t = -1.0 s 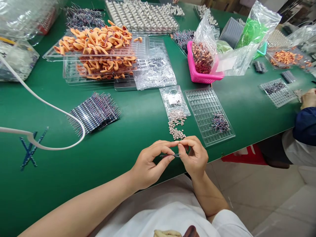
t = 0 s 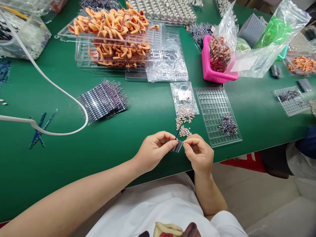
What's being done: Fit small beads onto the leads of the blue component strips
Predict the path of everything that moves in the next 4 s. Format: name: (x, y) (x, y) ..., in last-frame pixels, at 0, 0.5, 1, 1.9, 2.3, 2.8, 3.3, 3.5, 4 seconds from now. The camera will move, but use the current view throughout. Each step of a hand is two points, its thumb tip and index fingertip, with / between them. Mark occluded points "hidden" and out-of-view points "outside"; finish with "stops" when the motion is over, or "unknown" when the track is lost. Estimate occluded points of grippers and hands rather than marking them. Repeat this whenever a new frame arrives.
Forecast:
blue component strip with wire leads: (177, 144) (178, 144) (177, 145) (177, 146) (177, 147) (177, 147) (176, 149) (175, 151) (175, 152)
left hand: (181, 142)/(176, 142) (181, 142)/(176, 143) (180, 142)/(176, 142) (179, 144)/(176, 143) (178, 145)/(175, 145) (179, 144)/(176, 143) (176, 145)/(176, 151) (176, 146)/(176, 154) (176, 147)/(175, 155)
right hand: (185, 143)/(184, 146) (184, 143)/(184, 146) (184, 144)/(184, 145) (184, 144)/(184, 147) (183, 144)/(184, 147) (183, 144)/(184, 148) (180, 149)/(181, 147) (180, 149)/(180, 149) (179, 151)/(179, 150)

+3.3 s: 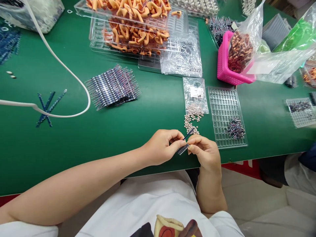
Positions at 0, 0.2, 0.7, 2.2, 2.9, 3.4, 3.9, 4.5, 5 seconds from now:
blue component strip with wire leads: (184, 146) (183, 147) (183, 148) (186, 142) (186, 143) (185, 140) stops
small blue component with leads: hidden hidden hidden (190, 142) (240, 131) (245, 124) hidden hidden hidden
left hand: (185, 142)/(184, 148) (184, 143)/(183, 150) (185, 144)/(183, 151) (185, 142)/(186, 145) (187, 141)/(183, 145) (186, 139)/(183, 141) stops
right hand: (188, 146)/(189, 145) (187, 146)/(187, 146) (187, 148)/(186, 147) (191, 143)/(189, 143) (239, 135)/(236, 133) (247, 127)/(245, 124) (200, 137)/(198, 134) (198, 139)/(195, 140) (202, 142)/(198, 140)

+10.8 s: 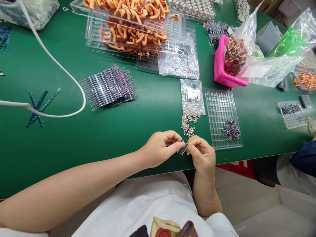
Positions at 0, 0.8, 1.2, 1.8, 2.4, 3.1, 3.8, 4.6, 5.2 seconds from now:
blue component strip with wire leads: (183, 147) (183, 146) (182, 146) (181, 151) (181, 152) (181, 153) (184, 144) (185, 153) (182, 143)
small blue component with leads: hidden hidden hidden hidden hidden hidden (186, 144) (190, 150) (239, 125)
left hand: (185, 145)/(180, 147) (186, 144)/(181, 145) (185, 143)/(181, 146) (186, 149)/(181, 152) (186, 150)/(180, 153) (185, 150)/(181, 154) (183, 145)/(183, 145) (186, 150)/(182, 154) (184, 140)/(180, 143)
right hand: (190, 146)/(190, 147) (189, 146)/(189, 147) (188, 145)/(189, 147) (186, 151)/(187, 148) (185, 151)/(186, 149) (184, 152)/(185, 151) (188, 143)/(187, 144) (195, 151)/(193, 151) (242, 127)/(239, 125)

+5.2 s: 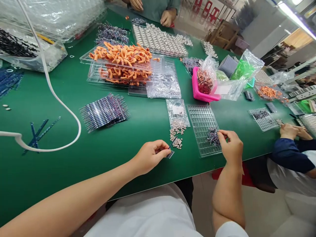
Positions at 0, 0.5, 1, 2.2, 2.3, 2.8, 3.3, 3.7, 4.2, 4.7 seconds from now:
blue component strip with wire leads: (170, 153) (170, 153) (170, 153) (175, 157) stops
left hand: (172, 150)/(169, 154) (171, 151)/(169, 153) (171, 151)/(168, 154) (171, 157)/(173, 159) stops
right hand: (220, 133)/(218, 132) (184, 151)/(180, 148) (182, 150)/(180, 152) (179, 150)/(177, 150) stops

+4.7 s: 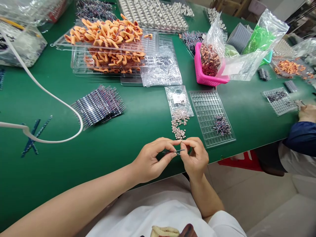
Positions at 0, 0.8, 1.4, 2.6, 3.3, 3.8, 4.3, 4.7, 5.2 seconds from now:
blue component strip with wire leads: (178, 152) (173, 147) (174, 145) (173, 148) (172, 150) (173, 149) (174, 148) (174, 149) (173, 151)
small pale bead: (182, 141) (177, 145) (177, 145) (177, 146) stops
left hand: (174, 153)/(176, 155) (175, 145)/(171, 146) (173, 145)/(171, 146) (173, 145)/(171, 147) (174, 147)/(170, 148) (174, 147)/(170, 147) (174, 146)/(171, 148) stops
right hand: (183, 145)/(182, 144) (179, 146)/(178, 148) (179, 146)/(178, 148) (178, 147)/(178, 150) stops

